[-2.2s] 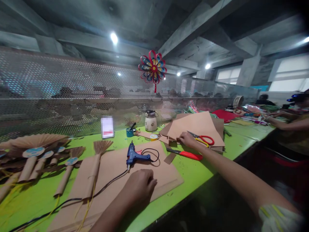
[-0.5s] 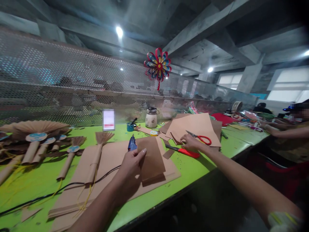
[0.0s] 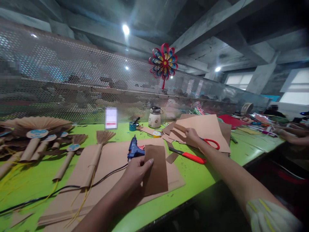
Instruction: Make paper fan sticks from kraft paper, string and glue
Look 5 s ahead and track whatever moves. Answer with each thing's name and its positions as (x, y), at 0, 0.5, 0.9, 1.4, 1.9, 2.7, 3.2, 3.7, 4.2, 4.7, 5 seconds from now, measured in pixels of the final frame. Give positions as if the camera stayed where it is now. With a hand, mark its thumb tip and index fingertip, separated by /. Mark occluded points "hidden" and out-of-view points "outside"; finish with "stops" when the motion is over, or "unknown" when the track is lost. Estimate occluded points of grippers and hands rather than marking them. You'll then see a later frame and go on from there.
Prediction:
small kraft paper rectangle: (156, 169) (157, 172) (156, 175) (156, 175) (157, 176) (156, 176) (155, 176) (156, 177) (156, 176) (156, 174) (157, 172)
left hand: (156, 161)/(155, 164) (157, 163)/(156, 169) (156, 165)/(157, 172) stops

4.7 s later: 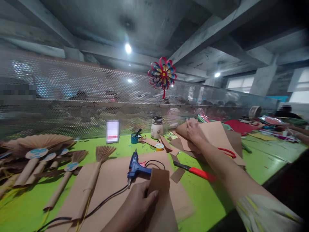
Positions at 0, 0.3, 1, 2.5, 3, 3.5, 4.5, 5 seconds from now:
small kraft paper rectangle: (161, 198) (162, 196) (160, 190) (158, 188) (160, 187) (161, 185) (159, 228) (164, 215)
large kraft paper sheets: (212, 137) (209, 143) stops
left hand: (158, 192)/(160, 195) (157, 195)/(160, 197) (158, 192)/(160, 197) (158, 182)/(158, 180) (153, 174)/(159, 177) (159, 186)/(157, 188) (150, 207)/(146, 211) (134, 194)/(140, 210)
right hand: (188, 130)/(184, 126) (173, 140)/(173, 138) (168, 139)/(168, 136) (173, 160)/(170, 172) (168, 173)/(175, 183) (169, 180)/(174, 187) outside (177, 222)/outside

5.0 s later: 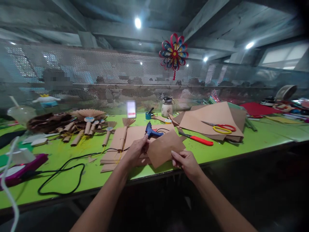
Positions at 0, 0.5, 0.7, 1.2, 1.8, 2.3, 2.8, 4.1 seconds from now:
small kraft paper rectangle: (165, 149) (165, 149) (164, 150) (167, 146) (168, 149) (167, 167) (167, 160) (170, 163)
left hand: (148, 137)/(152, 146) (150, 139)/(150, 146) (154, 145)/(151, 148) (159, 146)/(158, 145) (161, 158)/(160, 157) (166, 180)/(167, 172) (163, 170)/(164, 168) (165, 168)/(150, 148)
right hand: (172, 153)/(173, 165) (172, 152)/(173, 164) (172, 152)/(174, 163) (174, 144)/(177, 152) (178, 157)/(176, 157) (178, 181)/(173, 174) (177, 167)/(179, 177) (180, 169)/(182, 169)

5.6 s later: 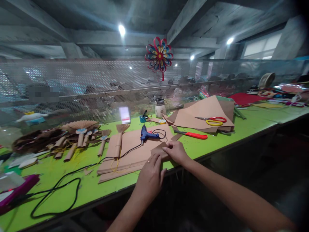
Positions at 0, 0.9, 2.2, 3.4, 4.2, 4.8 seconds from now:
left hand: (163, 168)/(165, 158) (168, 174)/(164, 159) (169, 175)/(168, 160) (159, 176)/(160, 163) stops
right hand: (164, 148)/(166, 152) (167, 149)/(167, 145) (169, 169)/(163, 161) (175, 170)/(171, 157) (172, 176)/(169, 159) (176, 162)/(173, 156)

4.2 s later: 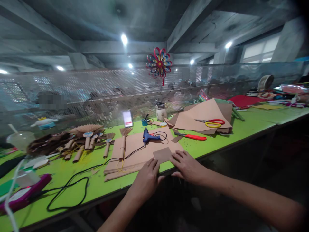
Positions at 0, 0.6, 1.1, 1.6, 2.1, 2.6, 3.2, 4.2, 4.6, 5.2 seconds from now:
small kraft paper rectangle: (163, 155) (163, 155) (160, 156) (156, 151) (160, 149) (155, 145) (159, 149) (160, 152) (159, 153) (166, 158)
red utility knife: (192, 137) (192, 137) (192, 137) (192, 137) (186, 136) (187, 133) (184, 140) (184, 141) (185, 149) (191, 159)
left hand: (160, 176)/(161, 163) (161, 176)/(161, 163) (153, 164)/(152, 154) (151, 147)/(156, 147) (161, 143)/(158, 149) (157, 140)/(159, 144) (160, 145)/(160, 151) (162, 149)/(164, 154) (162, 149)/(159, 156) (168, 152)/(161, 159)
right hand: (172, 175)/(169, 159) (175, 161)/(173, 156) (170, 161)/(168, 162) (162, 150)/(162, 157) (189, 138)/(189, 137) (194, 138)/(190, 135) (191, 138)/(188, 141) (191, 141)/(188, 143) (189, 147)/(187, 151) (196, 161)/(191, 160)

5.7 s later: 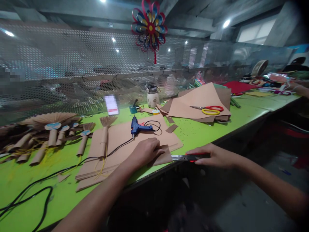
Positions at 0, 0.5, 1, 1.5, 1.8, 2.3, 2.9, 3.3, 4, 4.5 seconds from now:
red utility knife: (191, 157) (190, 159) (190, 159) (190, 159) (190, 159) (188, 160) (187, 161) (185, 162) (179, 164) (176, 165)
left hand: (164, 151)/(157, 152) (166, 151)/(168, 153) stops
right hand: (198, 163)/(187, 154) (197, 165)/(186, 157) (197, 165)/(186, 157) (196, 165)/(185, 157) (196, 166)/(185, 158) (193, 167)/(182, 159) (191, 167)/(180, 158) (190, 168)/(180, 160) (184, 171)/(174, 162) (182, 173)/(172, 164)

